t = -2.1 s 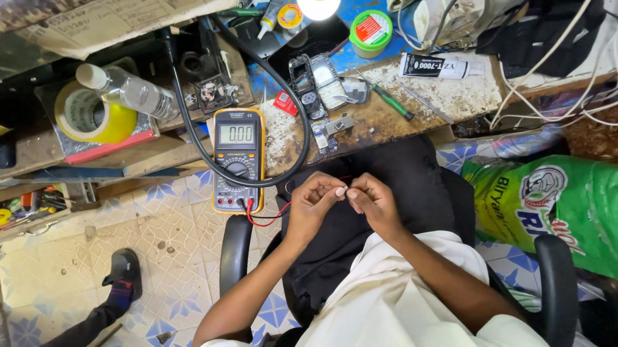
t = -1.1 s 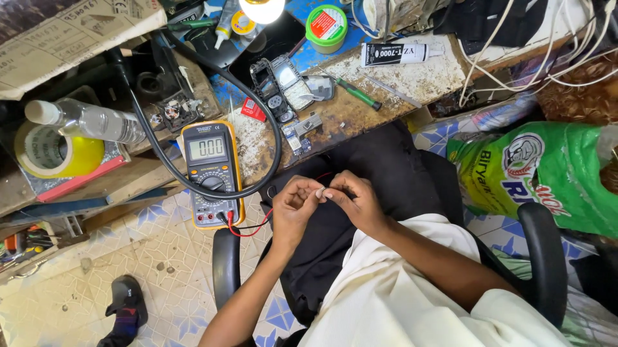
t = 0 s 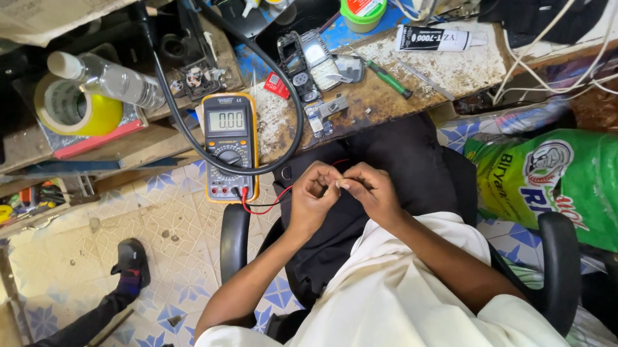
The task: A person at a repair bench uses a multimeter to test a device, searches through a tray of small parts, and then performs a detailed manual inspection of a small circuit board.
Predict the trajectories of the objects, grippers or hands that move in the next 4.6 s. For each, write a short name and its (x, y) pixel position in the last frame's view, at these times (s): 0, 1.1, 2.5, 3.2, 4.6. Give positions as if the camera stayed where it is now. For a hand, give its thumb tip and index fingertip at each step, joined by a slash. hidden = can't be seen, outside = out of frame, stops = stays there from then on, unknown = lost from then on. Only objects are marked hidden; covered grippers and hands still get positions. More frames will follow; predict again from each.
small black and silver connector: (339, 183) (343, 167) (341, 175) (339, 169) (337, 171)
metal tweezers: (426, 80) (426, 80) (426, 80) (426, 80) (418, 69)
left hand: (340, 180)/(340, 176) (338, 173)/(339, 169) (336, 176)/(339, 177) (338, 174)/(344, 165) (332, 172)/(341, 167)
right hand: (343, 177)/(341, 183) (350, 171)/(343, 163) (346, 175)/(343, 177) (347, 173)/(339, 168) (423, 69)/(429, 69)

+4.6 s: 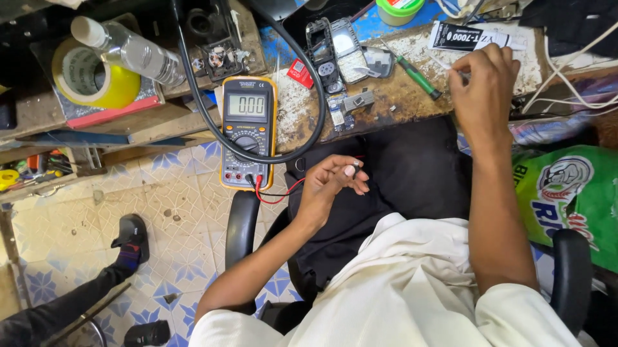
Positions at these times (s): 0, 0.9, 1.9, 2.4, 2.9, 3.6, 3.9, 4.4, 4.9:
small black and silver connector: (356, 169) (354, 179) (355, 182) (357, 185) (354, 181) (356, 184) (357, 186) stops
metal tweezers: (448, 69) (378, 194) (374, 193) (377, 193) (375, 194) stops
left hand: (351, 169)/(360, 165) (353, 184)/(358, 173) (355, 187)/(361, 175) (358, 190)/(361, 178) (355, 186)/(357, 174) (357, 189)/(358, 176) (358, 191)/(358, 178) (359, 194)/(360, 182) (361, 195)/(363, 182)
right hand: (453, 70)/(460, 71) (381, 194)/(376, 182) (377, 196)/(369, 187) (380, 196)/(374, 190) (378, 197)/(372, 187) (377, 201)/(372, 189) (375, 200)/(370, 190) (373, 199)/(366, 195) (374, 199)/(367, 196)

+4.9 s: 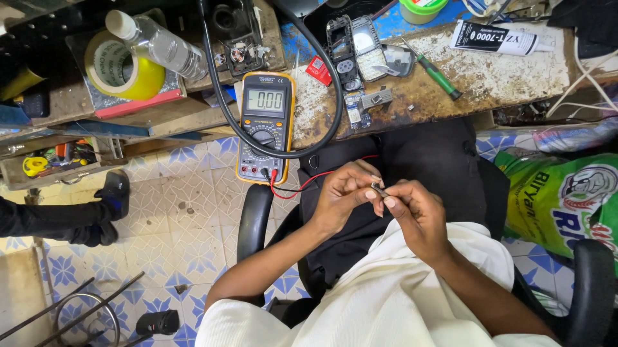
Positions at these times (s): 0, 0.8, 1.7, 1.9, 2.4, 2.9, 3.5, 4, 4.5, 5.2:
small black and silver connector: (375, 185) (378, 188) (373, 181) (373, 178) (371, 160) (373, 162) (383, 139) (381, 137) stops
metal tweezers: (387, 196) (384, 196) (391, 193) (396, 188) (426, 84) (442, 89) stops
left hand: (375, 192)/(378, 180) (374, 190)/(379, 182) (374, 188)/(374, 175) (372, 183)/(376, 172) (366, 164)/(372, 158) (368, 161)/(372, 155) (362, 148)/(359, 113) (364, 154)/(364, 122) (361, 158)/(360, 124) (361, 159)/(360, 126)
right hand: (388, 197)/(382, 194) (390, 199)/(384, 200) (388, 192)/(382, 186) (395, 185)/(390, 177) (435, 91)/(429, 88) (378, 167)/(366, 174) (384, 147)/(374, 150) (382, 141)/(379, 153) (377, 142)/(379, 156) (376, 143)/(380, 157)

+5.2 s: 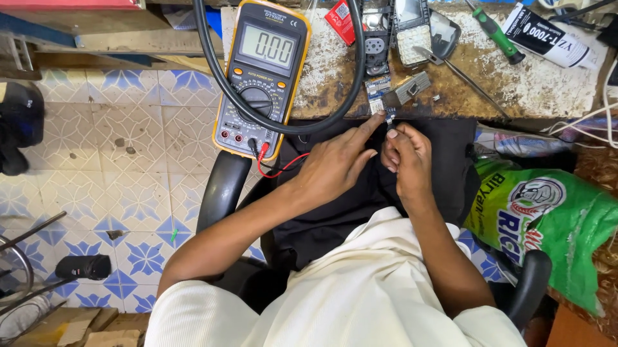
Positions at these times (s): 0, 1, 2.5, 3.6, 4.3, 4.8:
small black and silver connector: (390, 126) (387, 124) (385, 124) (387, 122) (379, 141) (376, 136)
left hand: (373, 151)/(383, 112) (372, 124)/(380, 122) (354, 133)/(362, 115) (377, 124)/(383, 121) (376, 127)/(380, 132) (372, 123)/(377, 127)
right hand: (389, 132)/(389, 149) (385, 130)/(386, 150) (385, 130)/(382, 150) (383, 128)/(384, 152) (380, 146)/(381, 168) (376, 140)/(367, 139)

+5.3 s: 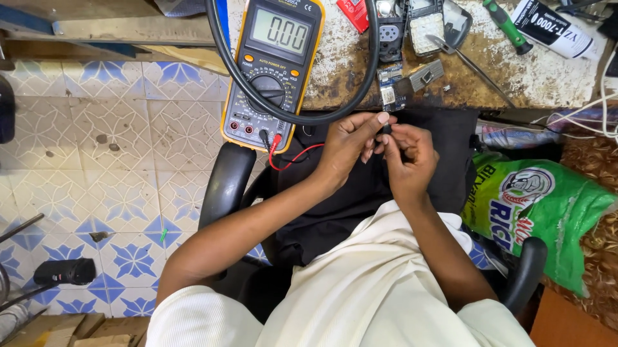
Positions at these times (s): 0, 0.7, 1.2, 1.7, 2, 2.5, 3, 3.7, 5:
small black and silver connector: (385, 129) (398, 115) (396, 113) (397, 112) (397, 113) (397, 113) (400, 112) (407, 110) (455, 118)
small phone circuit board: (391, 89) (391, 86) (390, 86) (390, 86) (390, 87) (393, 87) (393, 85) (404, 81) (431, 100)
left hand: (384, 115)/(390, 117) (373, 111)/(386, 113) (372, 111)/(386, 111) (372, 112)/(385, 112) (372, 113)/(385, 113) (373, 117)/(387, 114) (377, 119)/(390, 115) (392, 116)/(413, 95) (420, 121)/(439, 107)
right hand: (389, 134)/(396, 127) (403, 120)/(405, 114) (400, 119)/(399, 112) (400, 121)/(396, 115) (399, 121)/(395, 117) (400, 123)/(396, 115) (402, 120)/(400, 112) (408, 117)/(409, 105) (462, 126)/(463, 115)

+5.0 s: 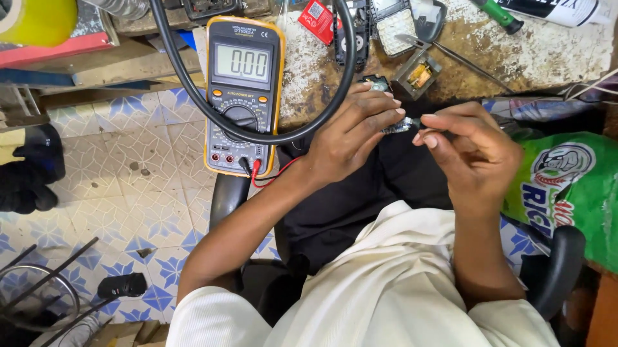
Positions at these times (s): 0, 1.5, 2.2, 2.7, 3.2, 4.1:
small black and silver connector: (420, 123) (418, 149) (414, 158) (413, 167) (412, 173) (414, 174)
small phone circuit board: (391, 108) (396, 134) (393, 130) (389, 130) (388, 132) (392, 138)
left hand: (385, 131)/(402, 114) (391, 138)/(409, 129) (388, 140)/(410, 133) (391, 150)/(407, 143) (396, 150)/(408, 143) (388, 153)/(413, 145)
right hand: (427, 131)/(429, 119) (422, 149)/(433, 150) (420, 164)/(424, 165) (422, 187)/(426, 177) (415, 191)/(426, 189) (416, 189)/(420, 180)

